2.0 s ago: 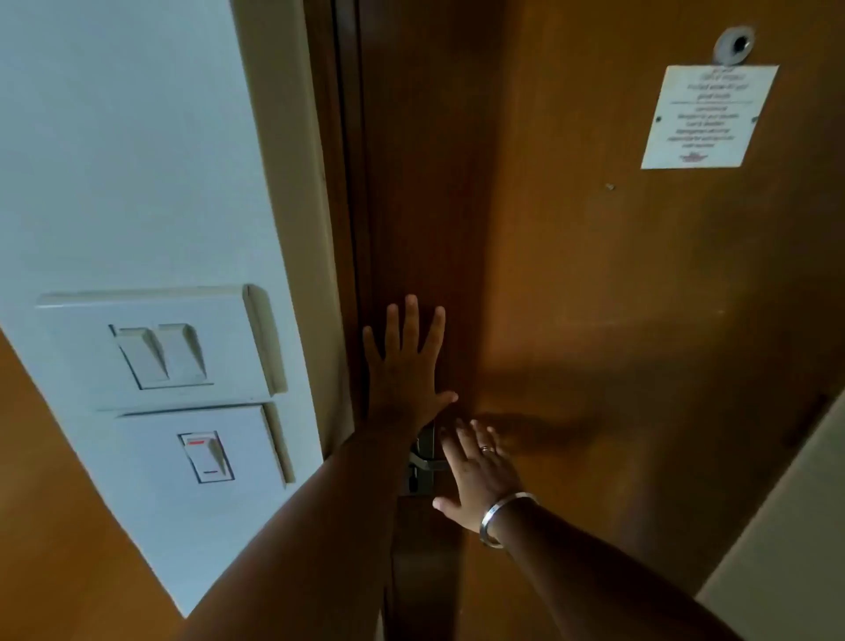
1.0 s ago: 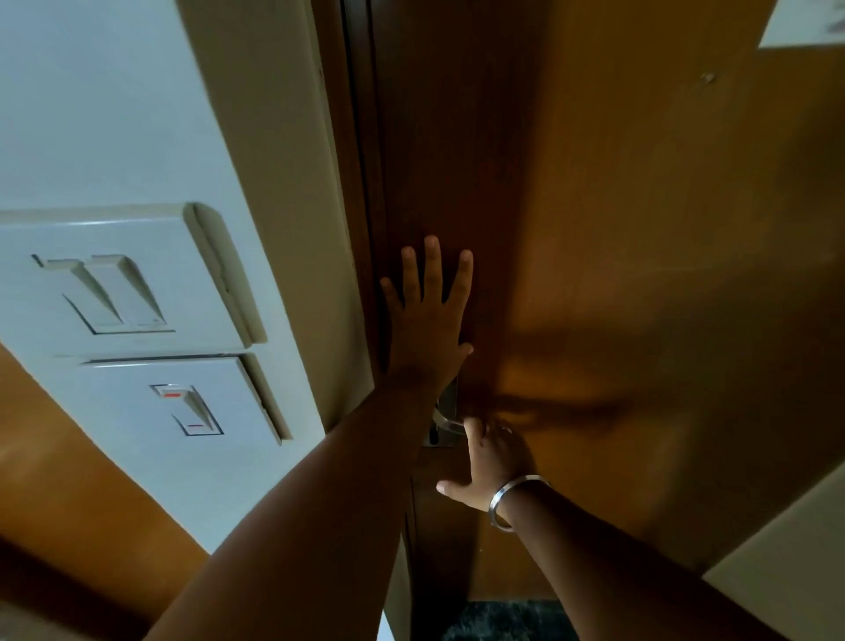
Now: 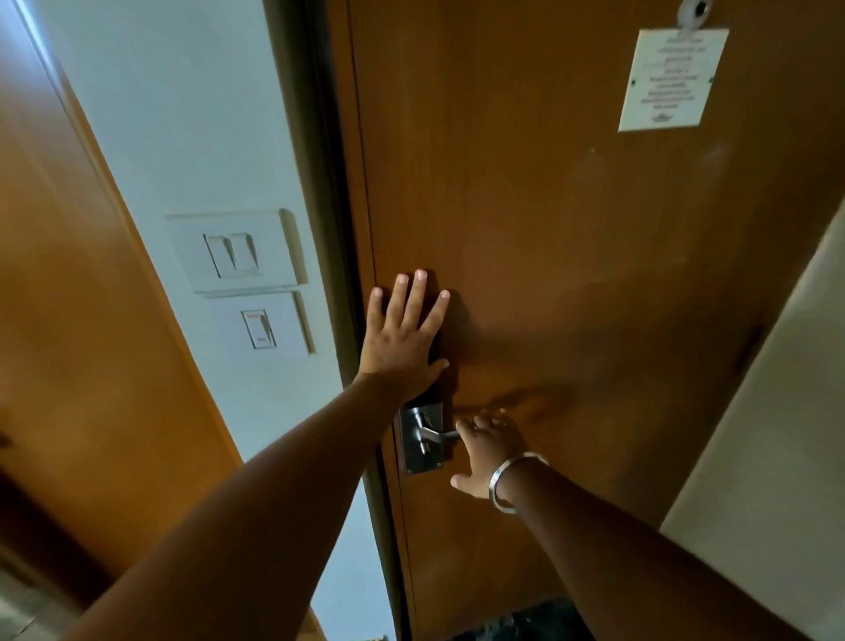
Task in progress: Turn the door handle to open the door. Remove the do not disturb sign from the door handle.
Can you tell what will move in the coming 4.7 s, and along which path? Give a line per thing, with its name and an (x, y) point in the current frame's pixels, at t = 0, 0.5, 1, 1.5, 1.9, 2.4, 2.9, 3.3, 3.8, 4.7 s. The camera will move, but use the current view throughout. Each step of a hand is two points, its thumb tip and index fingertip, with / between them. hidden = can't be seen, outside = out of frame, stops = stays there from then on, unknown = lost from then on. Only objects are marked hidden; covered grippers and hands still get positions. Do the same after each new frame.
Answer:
brown wooden door: (561, 291) (600, 327) (570, 449) (570, 449) outside outside outside outside outside outside
silver lever door handle: (452, 435) (505, 529) outside stops
white do not disturb sign: hidden hidden outside outside outside outside outside outside outside (654, 558)
left hand: (448, 361)/(439, 287) (477, 447)/(485, 377) (442, 545)/(458, 462) outside/(638, 584) outside outside outside outside outside (748, 611)/(762, 620)
right hand: (452, 477)/(458, 415) (527, 532)/(516, 493) (565, 573)/(667, 477) (615, 515)/(630, 364) outside outside outside outside outside outside

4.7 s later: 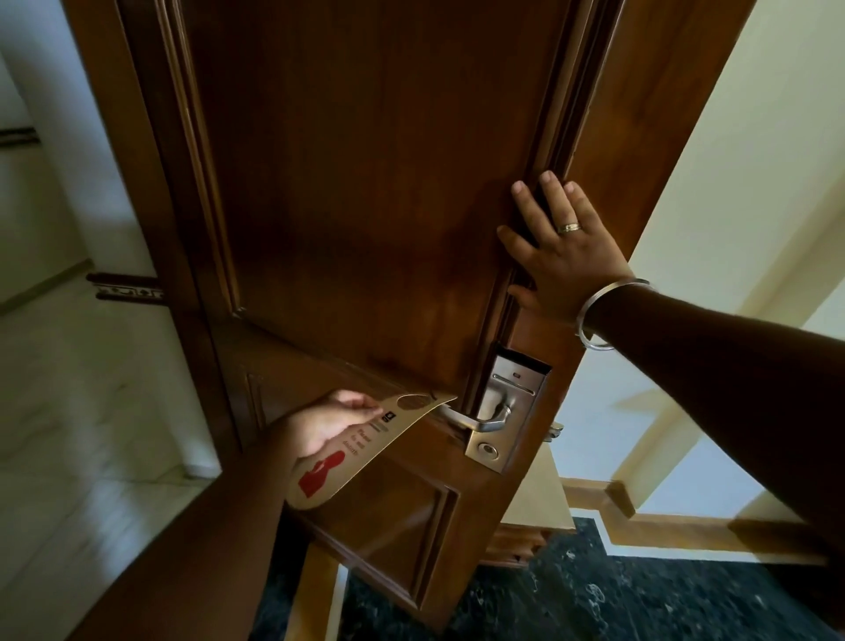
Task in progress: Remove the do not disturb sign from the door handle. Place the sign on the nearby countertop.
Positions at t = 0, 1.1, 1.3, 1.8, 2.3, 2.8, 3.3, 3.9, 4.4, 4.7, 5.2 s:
brown wooden door: (383, 271) (383, 263) (379, 264) (379, 264) (379, 264) (379, 264) (379, 264) (379, 264) (349, 252) (331, 248) (275, 254)
white do not disturb sign: (363, 443) (417, 425) (434, 432) (608, 449) (670, 411) (582, 421) (535, 458) (526, 434) stops
left hand: (380, 415)/(380, 413) (403, 406)/(399, 397) (416, 410)/(413, 401) (551, 505)/(552, 510) (640, 458)/(633, 458) (567, 452)/(561, 448) (523, 486)/(518, 483) (521, 433)/(504, 421) (539, 325)/(504, 290) (542, 324)/(500, 289) (518, 363)/(469, 324)
right hand: (511, 287)/(505, 221) (465, 332)/(457, 308) (469, 322)/(457, 347) (616, 367)/(615, 381) (668, 356)/(661, 353) (582, 408)/(583, 405) (540, 452)/(539, 446) (542, 402)/(532, 379) (524, 341)/(483, 337) (515, 336)/(469, 339) (481, 385)/(436, 376)

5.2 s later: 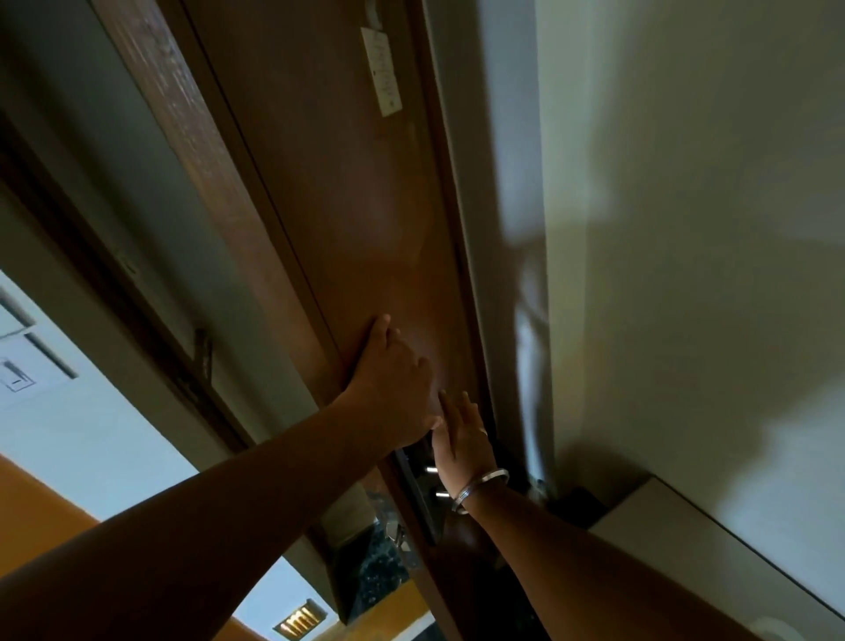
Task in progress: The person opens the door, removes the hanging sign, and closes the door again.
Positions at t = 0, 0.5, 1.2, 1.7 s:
brown wooden door: (376, 258) (316, 281) (290, 246) (288, 234)
left hand: (445, 409)/(421, 349) (294, 390)/(285, 331) (213, 350)/(162, 292) (201, 307)/(142, 255)
right hand: (437, 415)/(441, 392) (310, 419)/(333, 388) (248, 319)/(230, 263) (239, 300)/(218, 243)

